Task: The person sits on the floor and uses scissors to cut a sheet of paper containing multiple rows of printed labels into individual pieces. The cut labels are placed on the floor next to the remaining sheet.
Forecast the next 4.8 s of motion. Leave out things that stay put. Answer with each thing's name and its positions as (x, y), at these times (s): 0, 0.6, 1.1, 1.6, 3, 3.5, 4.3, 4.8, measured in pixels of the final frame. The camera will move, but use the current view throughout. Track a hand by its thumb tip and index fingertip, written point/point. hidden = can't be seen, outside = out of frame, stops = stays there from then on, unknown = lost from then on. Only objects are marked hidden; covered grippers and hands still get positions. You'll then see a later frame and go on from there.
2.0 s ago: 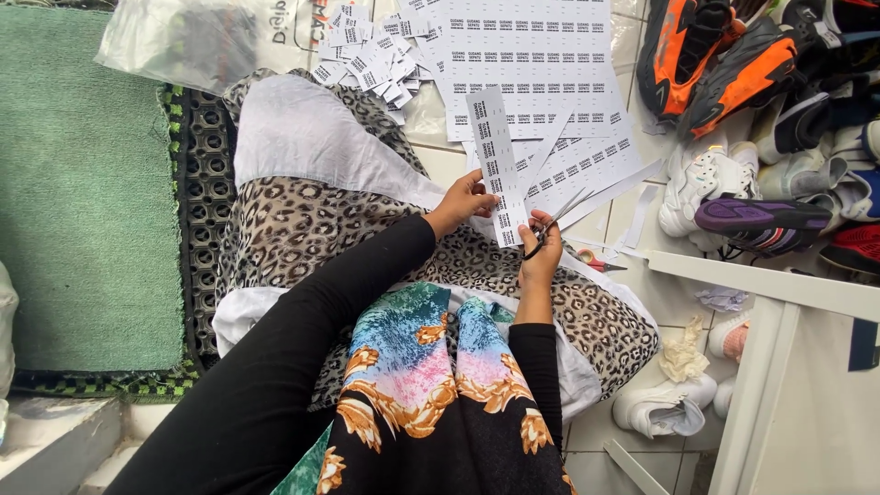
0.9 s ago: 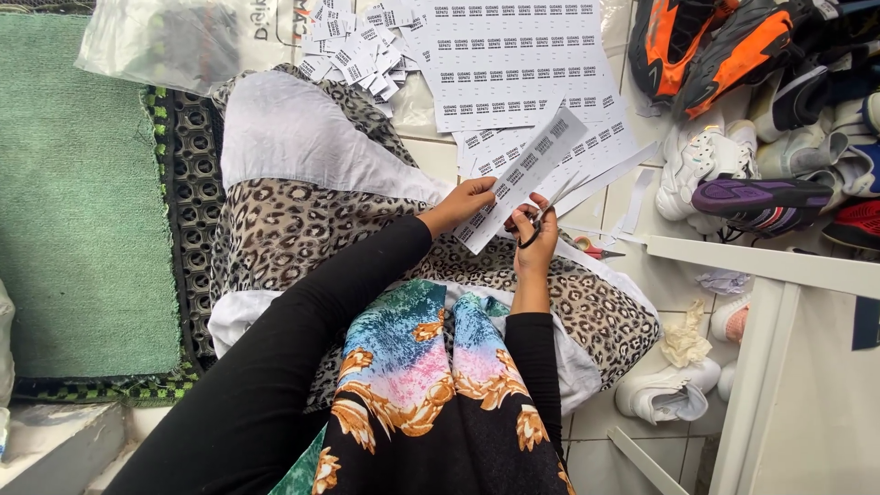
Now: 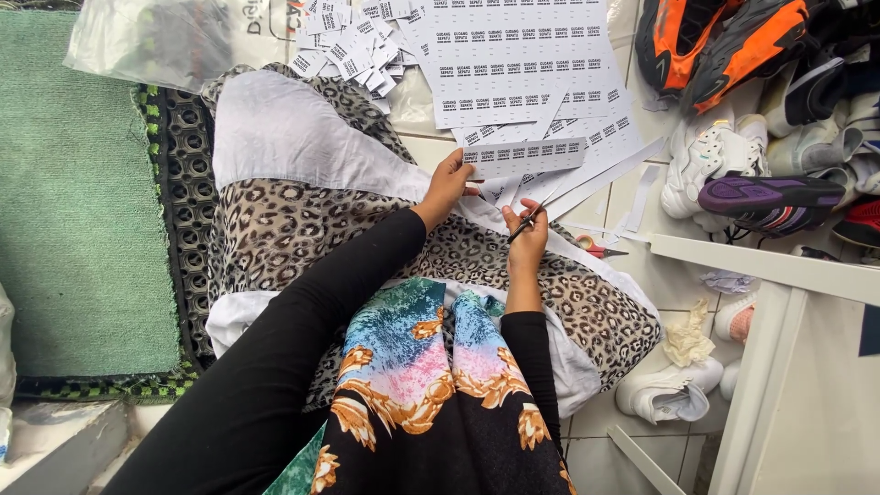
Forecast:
black-handled scissors: (532, 216) (532, 211) (537, 211) (516, 206) (491, 207) stops
paper strip of printed labels: (524, 158) (523, 156) (526, 156) (526, 159) (529, 176) stops
left hand: (472, 168)/(479, 152) (465, 165)/(470, 143) (468, 162)/(471, 144) (470, 155)/(479, 145) (485, 182)/(484, 164) stops
right hand: (505, 208)/(524, 201) (505, 214)/(527, 198) (512, 214)/(532, 201) (487, 220)/(506, 209) (478, 212)/(475, 207) stops

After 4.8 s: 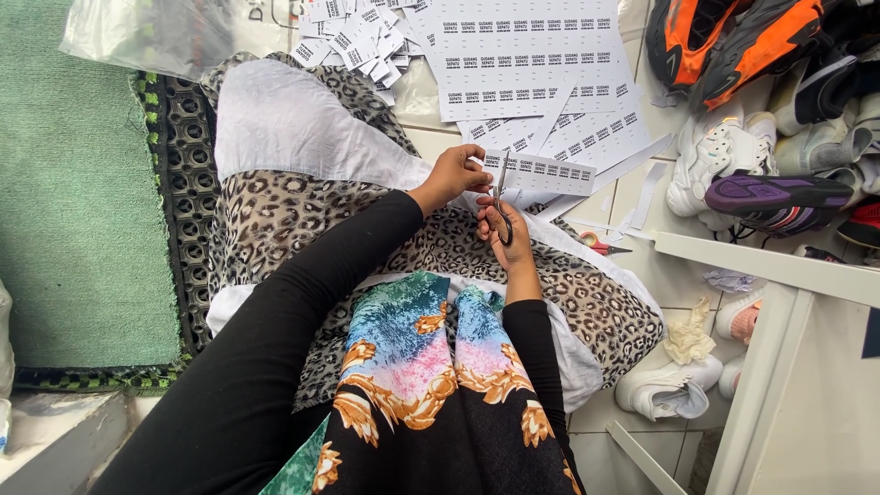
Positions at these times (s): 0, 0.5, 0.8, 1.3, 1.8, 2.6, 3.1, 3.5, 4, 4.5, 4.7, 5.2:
black-handled scissors: (499, 201) (500, 200) (499, 200) (496, 200) (497, 201) (498, 199) (500, 200) (502, 198) (521, 199) (529, 204) stops
small cut paper label: hidden hidden hidden hidden hidden hidden hidden (493, 176) (384, 45) hidden hidden hidden
left hand: (491, 177)/(488, 161) (490, 178)/(488, 161) (490, 177)/(488, 161) (491, 170)/(485, 169) (491, 173)/(486, 174) (494, 179)/(485, 180) (494, 182)/(485, 181) (491, 177)/(484, 178) (400, 59)/(358, 61) (483, 198)/(494, 160) (481, 195)/(490, 162) (477, 189)/(490, 159)
right hand: (487, 206)/(481, 200) (486, 206)/(481, 200) (486, 206)/(482, 200) (483, 205)/(479, 201) (483, 204)/(480, 204) (487, 198)/(481, 201) (488, 197)/(482, 199) (487, 198)/(484, 202) (502, 200)/(502, 202) (509, 203)/(512, 205) (506, 204)/(509, 206) (501, 209)/(505, 209)

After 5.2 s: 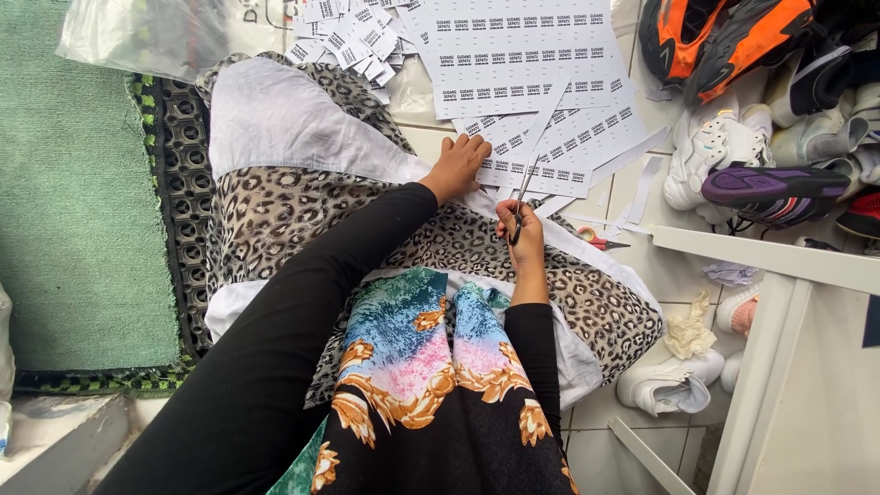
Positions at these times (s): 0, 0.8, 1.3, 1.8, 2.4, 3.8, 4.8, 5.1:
black-handled scissors: (520, 202) (513, 193) (540, 184) (493, 219) (498, 207) stops
left hand: (473, 186)/(486, 156) (479, 172)/(487, 165) (477, 167)/(483, 134) (483, 162)/(485, 158) (489, 181)/(485, 173) (490, 184)/(487, 175) (490, 180)/(487, 180) (491, 182)/(486, 183)
right hand: (497, 204)/(501, 205) (484, 211)/(508, 203) (506, 200)/(534, 189) (478, 223)/(481, 232) (486, 209)/(478, 211) stops

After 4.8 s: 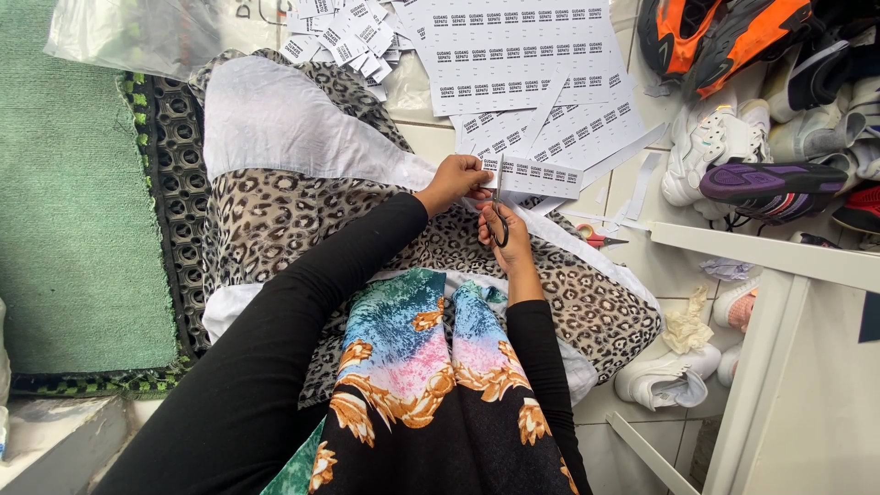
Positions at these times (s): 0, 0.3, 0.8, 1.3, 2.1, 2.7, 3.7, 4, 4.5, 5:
black-handled scissors: (496, 202) (497, 201) (497, 201) (497, 201) (503, 199) (506, 203) (516, 210) (497, 219) (495, 213) (497, 204)
paper strip of printed labels: (531, 177) (531, 178) (533, 183) (533, 184) (538, 189) (538, 189) (532, 171) (522, 162) (521, 167) (524, 175)
small cut paper label: hidden hidden hidden (490, 178) (475, 166) (379, 41) hidden hidden hidden hidden
left hand: (490, 179)/(486, 178) (490, 180)/(485, 181) (492, 184)/(487, 185) (492, 185)/(486, 186) (482, 166)/(478, 163) (412, 72)/(378, 54) (487, 192)/(494, 153) (481, 182)/(481, 138) (480, 170)/(483, 144) (489, 181)/(490, 152)
right hand: (484, 204)/(479, 205) (488, 201)/(481, 206) (486, 200)/(481, 206) (486, 200)/(481, 205) (488, 200)/(483, 205) (486, 207)/(485, 206) (494, 217)/(495, 214) (479, 230)/(481, 232) (481, 217)/(479, 222) (483, 207)/(477, 209)

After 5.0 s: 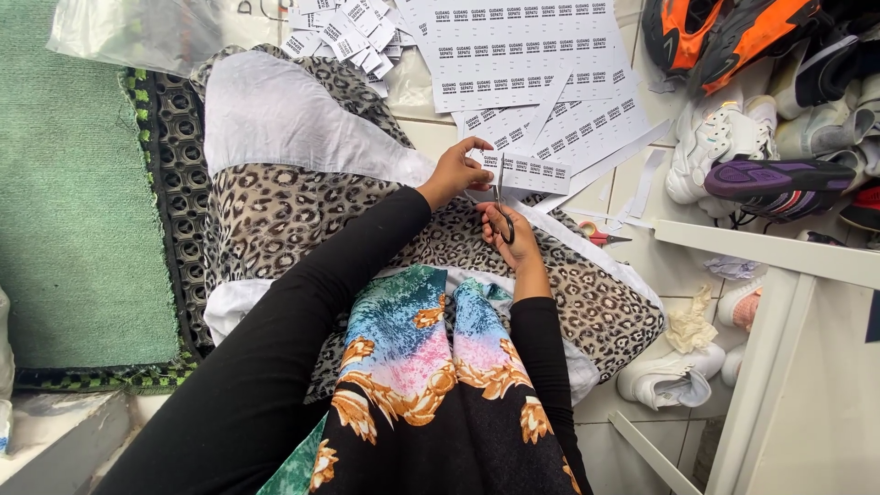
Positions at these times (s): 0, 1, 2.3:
left hand: (491, 178)/(492, 149) (493, 177)/(494, 149) (492, 175)/(487, 174)

